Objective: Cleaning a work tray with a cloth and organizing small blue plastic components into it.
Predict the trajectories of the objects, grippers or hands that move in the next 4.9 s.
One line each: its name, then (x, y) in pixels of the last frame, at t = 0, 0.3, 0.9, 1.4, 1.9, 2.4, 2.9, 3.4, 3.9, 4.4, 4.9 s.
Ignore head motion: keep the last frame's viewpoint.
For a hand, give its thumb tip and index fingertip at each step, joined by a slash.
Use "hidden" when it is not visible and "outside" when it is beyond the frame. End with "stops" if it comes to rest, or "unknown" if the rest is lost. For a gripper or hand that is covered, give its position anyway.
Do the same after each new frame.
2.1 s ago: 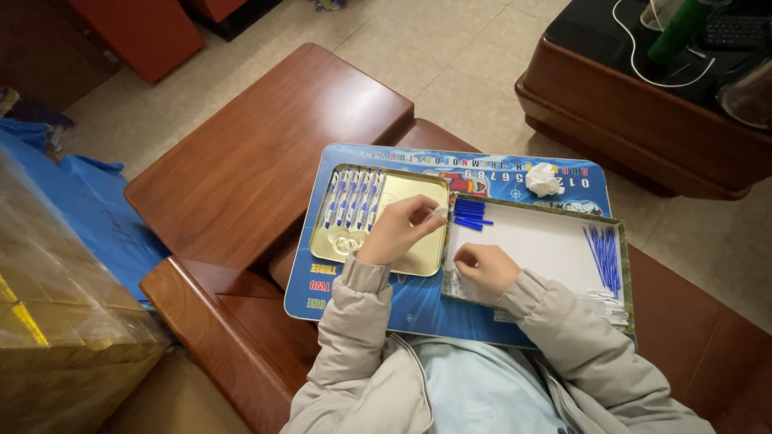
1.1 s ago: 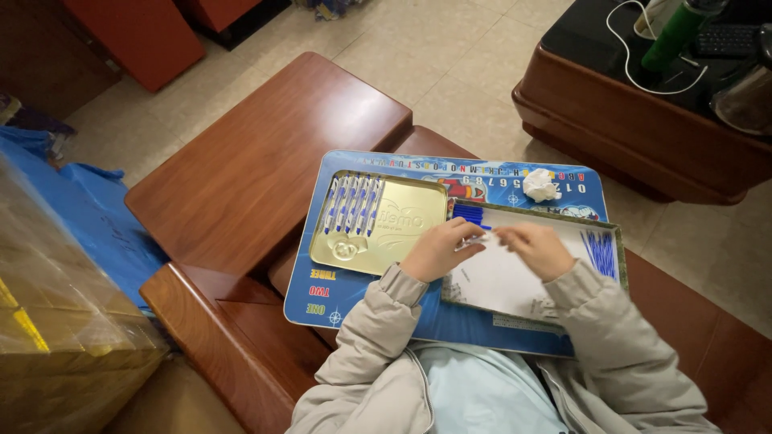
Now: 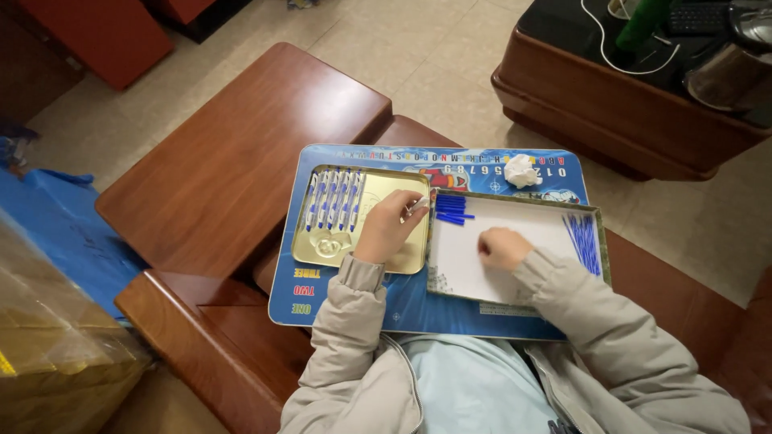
white pen barrel with blue grip: (415, 207) (414, 207) (415, 210) (428, 222) (445, 237) (443, 234) (407, 214) (408, 225) (418, 221) (425, 223) (432, 224)
thin blue ink refill: hidden hidden hidden (541, 222) (476, 233) (468, 231) hidden hidden hidden hidden hidden
short blue plastic pen part: hidden hidden hidden hidden hidden hidden (461, 217) (444, 229) (452, 213) (456, 217) (462, 217)
left hand: (425, 212)/(423, 201) (425, 213)/(423, 201) (425, 214)/(423, 203) (442, 226)/(447, 207) (467, 236)/(467, 230) (460, 235)/(461, 228) (434, 210)/(432, 202) (431, 221)/(431, 216) (438, 219)/(439, 213) (445, 220)/(448, 214) (453, 222)/(456, 214)
right hand: (479, 254)/(480, 251) (438, 289)/(435, 285) (552, 229)/(563, 233) (534, 234)/(545, 232) (485, 236)/(478, 229) (475, 232)/(470, 226) (459, 220)/(461, 215) (453, 231)/(455, 223) (465, 214)/(463, 206) (466, 213)/(466, 209) (472, 214)/(473, 208)

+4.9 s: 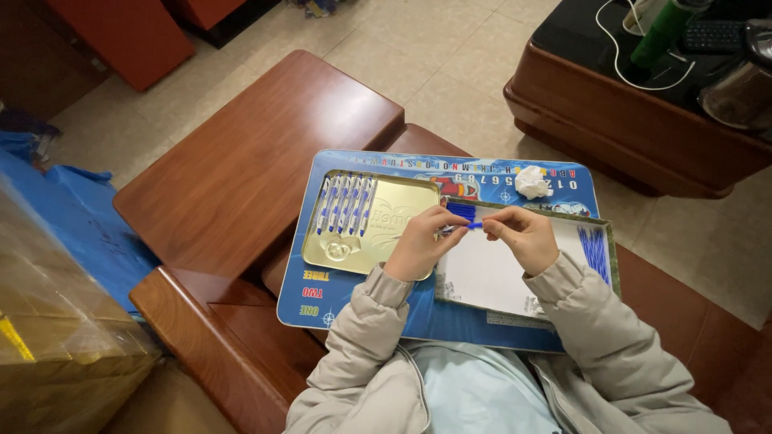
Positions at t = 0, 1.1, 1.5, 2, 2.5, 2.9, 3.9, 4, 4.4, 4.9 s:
white pen barrel with blue grip: (449, 229) (369, 191) (385, 212) (371, 198) (374, 200) stops
white pen barrel: hidden hidden hidden hidden hidden hidden (457, 193) (431, 204) (423, 201) (432, 209)
left hand: (467, 230)/(470, 221) (376, 194)/(377, 177) (397, 217)/(395, 218) (371, 202)/(374, 202) (369, 194)/(372, 192) (376, 193)/(372, 190) (447, 214)/(442, 195) (440, 209)/(434, 196) (436, 205)/(433, 195) (444, 213)/(442, 202)
right hand: (485, 223)/(486, 216) (531, 254)/(521, 225) (532, 269)/(527, 252) (555, 294)/(552, 287) (558, 296)/(555, 291) (556, 292)/(555, 291) (474, 275)/(468, 266) (460, 287)/(457, 280) (452, 286)/(453, 282) (468, 270)/(468, 263)

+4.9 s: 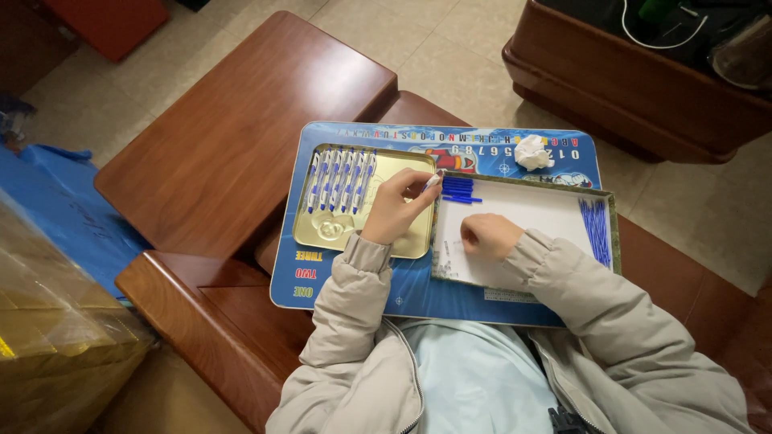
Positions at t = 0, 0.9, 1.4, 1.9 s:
white pen barrel: (428, 183) (451, 212) (428, 180) (447, 199)
left hand: (442, 188)/(439, 176) (453, 219)/(461, 207) (441, 189)/(416, 138) (454, 205)/(450, 154)
right hand: (466, 244)/(466, 237) (472, 215)/(472, 207) (574, 191)/(581, 187) (587, 221)/(596, 229)

